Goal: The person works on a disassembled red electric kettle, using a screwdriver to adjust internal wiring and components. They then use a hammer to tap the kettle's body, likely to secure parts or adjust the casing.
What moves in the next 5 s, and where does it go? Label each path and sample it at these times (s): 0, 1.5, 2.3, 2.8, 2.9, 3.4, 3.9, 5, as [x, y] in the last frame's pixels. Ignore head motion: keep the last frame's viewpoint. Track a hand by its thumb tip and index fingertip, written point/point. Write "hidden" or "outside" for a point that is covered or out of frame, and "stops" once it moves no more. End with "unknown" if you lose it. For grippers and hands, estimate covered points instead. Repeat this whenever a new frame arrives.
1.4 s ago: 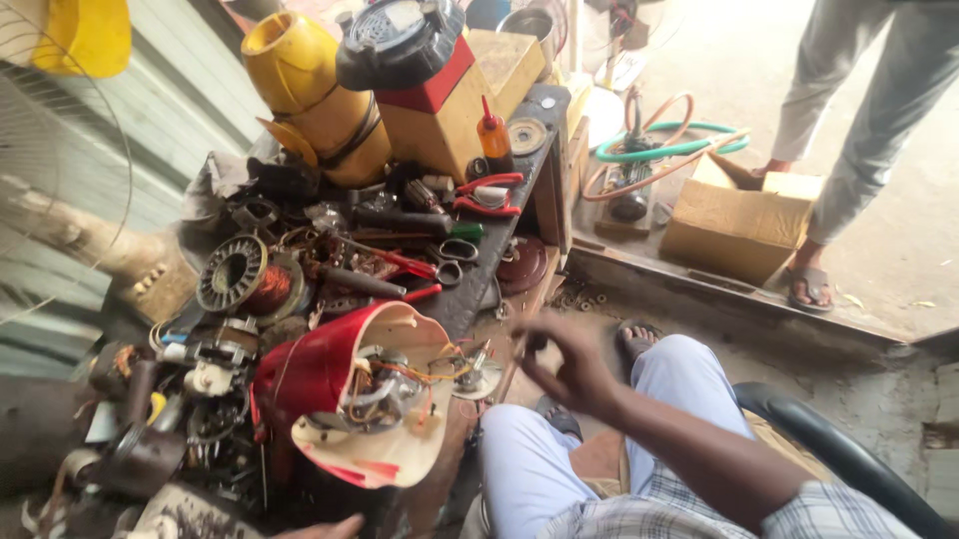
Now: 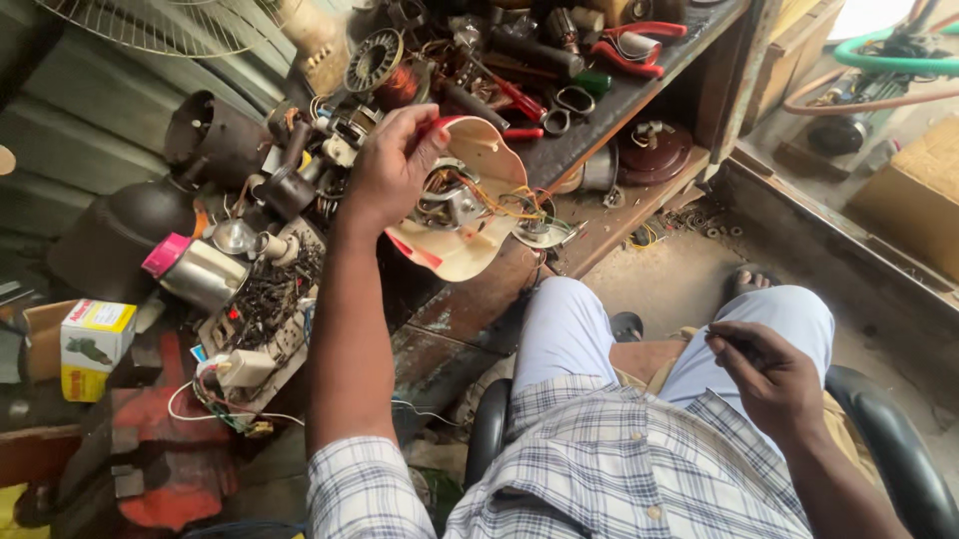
red appliance housing with motor and wiring: [447, 192] [431, 175] [407, 165] [401, 162] [401, 163] [400, 162] [399, 165] [395, 183]
left hand: [446, 130]/[434, 106] [382, 144]/[403, 120] [360, 142]/[366, 121] [360, 141]/[367, 121] [360, 141]/[366, 122] [360, 143]/[368, 123] [355, 147]/[361, 127] [348, 156]/[357, 139]
right hand: [716, 341]/[713, 326] [501, 252]/[497, 241] [399, 180]/[391, 163] [393, 177]/[387, 156] [389, 176]/[383, 155] [394, 176]/[389, 154] [392, 179]/[384, 157] [390, 200]/[402, 177]

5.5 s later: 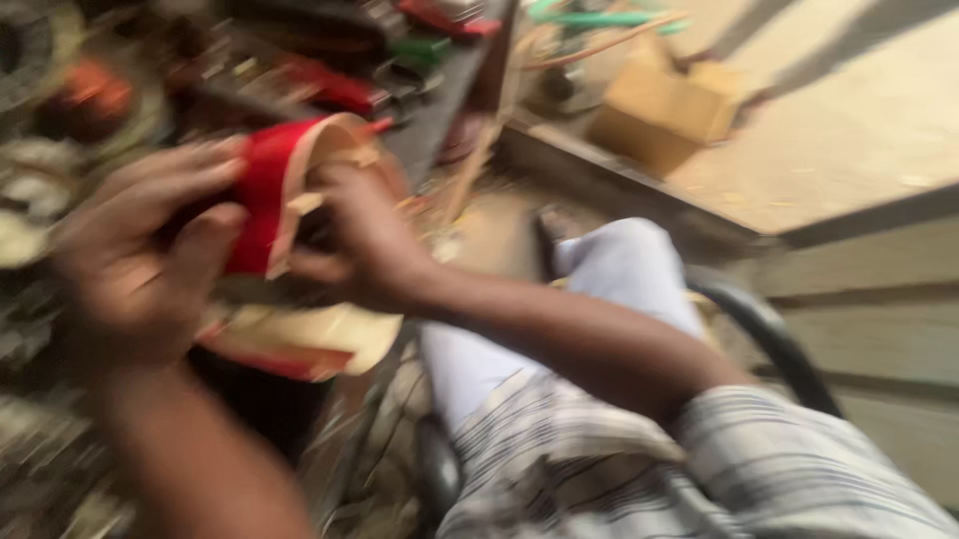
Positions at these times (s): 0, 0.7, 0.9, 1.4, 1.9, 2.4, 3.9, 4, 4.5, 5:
red appliance housing with motor and wiring: [270, 240] [268, 231] [267, 233] [264, 237] [267, 233] [268, 229] [242, 214] [235, 213] [218, 222] [214, 210]
long screwdriver with red-orange handle: [312, 79] [312, 79] [312, 79] [312, 79] [312, 79] [312, 79] [312, 79] [312, 79] [312, 79] [302, 49]
left hand: [231, 214]/[222, 175] [247, 203]/[234, 174] [247, 203]/[233, 173] [239, 200]/[227, 161] [242, 192]/[230, 154] [254, 195]/[243, 161] [256, 167]/[242, 128] [256, 164]/[237, 124] [236, 177]/[223, 138] [241, 166]/[226, 129]
right hand: [284, 255]/[280, 185] [277, 263]/[263, 203] [278, 261]/[265, 211] [276, 259]/[270, 201] [280, 257]/[270, 188] [294, 257]/[285, 208] [300, 225]/[281, 192] [304, 220]/[278, 188] [420, 116]/[420, 120] [343, 83]/[334, 51]

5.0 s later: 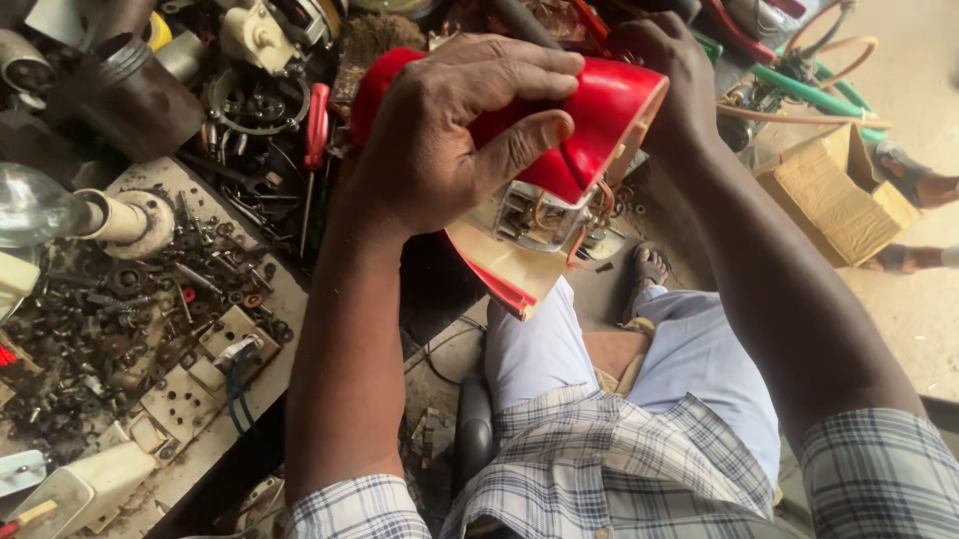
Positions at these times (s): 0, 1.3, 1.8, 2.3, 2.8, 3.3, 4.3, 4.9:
red appliance housing with motor and wiring: [509, 157] [589, 180] [582, 169] [577, 173] [570, 173] [560, 179] [544, 195] [512, 178]
long screwdriver with red-orange handle: [590, 21] [820, 306] [753, 290] [743, 281] [744, 280] [739, 286] [693, 283] [702, 288]
left hand: [566, 132]/[567, 90] [643, 224]/[560, 104] [616, 211]/[554, 103] [611, 213]/[550, 106] [609, 214]/[545, 109] [606, 217]/[538, 112] [560, 282]/[509, 202] [520, 251]/[466, 194]
right hand: [606, 69]/[618, 36] [827, 333]/[847, 317] [760, 319]/[753, 307] [764, 315]/[755, 296] [767, 319]/[756, 296] [768, 326]/[753, 289] [714, 344]/[690, 295] [707, 348]/[698, 310]

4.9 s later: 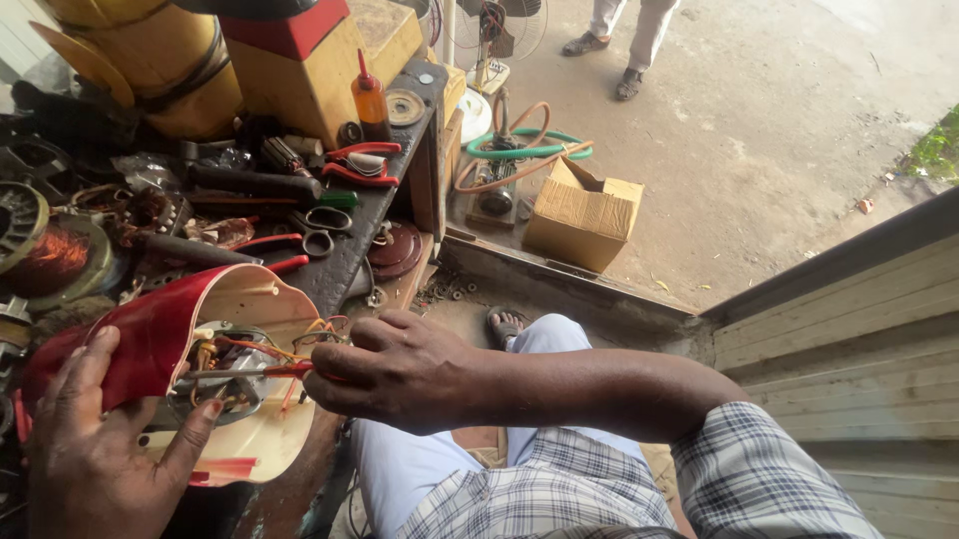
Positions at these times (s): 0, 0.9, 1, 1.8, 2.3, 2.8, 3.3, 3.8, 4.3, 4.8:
red appliance housing with motor and wiring: [172, 367] [191, 363] [192, 365] [182, 373] [178, 381] [183, 380] [183, 382] [187, 376] stops
left hand: [209, 415]/[140, 400] [219, 394]/[167, 393] [224, 396]/[170, 386] [203, 400]/[153, 380] [208, 421]/[154, 407] [211, 419]/[151, 397] [213, 417]/[157, 400] [222, 410]/[172, 393] [211, 409]/[158, 390] [212, 419]/[156, 402]
right hand: [350, 400]/[309, 383] [329, 383]/[323, 359] [324, 385]/[327, 362] [328, 370]/[321, 346] [330, 397]/[307, 365] [323, 404]/[307, 378] [335, 407]/[299, 373] [319, 390]/[314, 363] [330, 382]/[312, 355] [342, 406]/[307, 382]

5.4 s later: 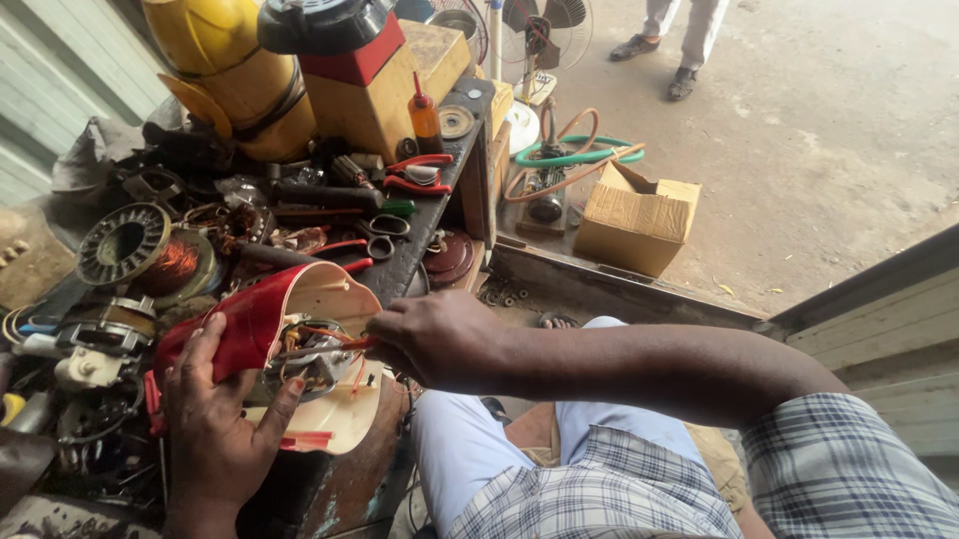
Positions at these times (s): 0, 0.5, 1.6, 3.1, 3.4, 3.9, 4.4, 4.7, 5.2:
red appliance housing with motor and wiring: [273, 347] [275, 351] [274, 347] [263, 360] [262, 356] [274, 349] [263, 276] [256, 250] [253, 268]
long screwdriver with red-orange handle: [357, 344] [349, 342] [362, 346] [368, 341] [346, 347] [356, 342] [337, 261] [332, 260] [314, 260]
left hand: [298, 387]/[254, 371] [296, 382]/[261, 378] [304, 377]/[267, 365] [289, 380]/[249, 368] [291, 380]/[250, 365] [299, 375]/[256, 368] [280, 307]/[240, 288] [263, 284]/[186, 237] [261, 280]/[223, 263]
right hand: [376, 359]/[385, 341] [388, 360]/[384, 336] [388, 358]/[379, 338] [384, 354]/[382, 323] [378, 360]/[376, 338] [396, 354]/[380, 335] [381, 273]/[350, 261] [390, 286]/[348, 265] [352, 280]/[322, 267]

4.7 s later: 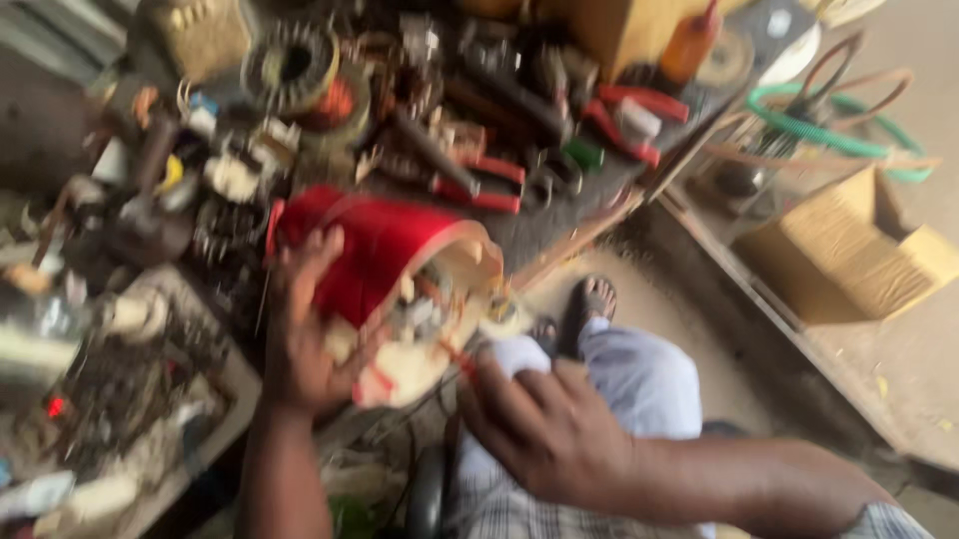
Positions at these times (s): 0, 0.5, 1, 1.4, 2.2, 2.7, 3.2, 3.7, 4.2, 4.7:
red appliance housing with motor and wiring: [390, 284] [382, 287] [363, 317] [374, 302] [346, 310] [346, 312] [348, 306] [342, 301] [336, 307] [364, 281]
long screwdriver with red-orange handle: [457, 356] [439, 340] [436, 358] [440, 363] [443, 366] [466, 322] [468, 336] [495, 321] [486, 334] [442, 346]
left hand: [381, 328]/[328, 248] [384, 308]/[357, 265] [388, 327]/[337, 266] [387, 322]/[357, 289] [354, 377]/[342, 337] [356, 378]/[362, 296] [367, 392]/[369, 286] [374, 398]/[369, 289] [361, 399]/[360, 285] [369, 361]/[355, 284]
right hand: [501, 424]/[469, 385] [468, 374]/[444, 352] [473, 393]/[447, 377] [481, 399]/[455, 381] [482, 430]/[462, 397] [517, 358]/[494, 331] [520, 377]/[482, 348] [519, 339]/[523, 325] [501, 355]/[507, 331] [467, 377]/[475, 350]

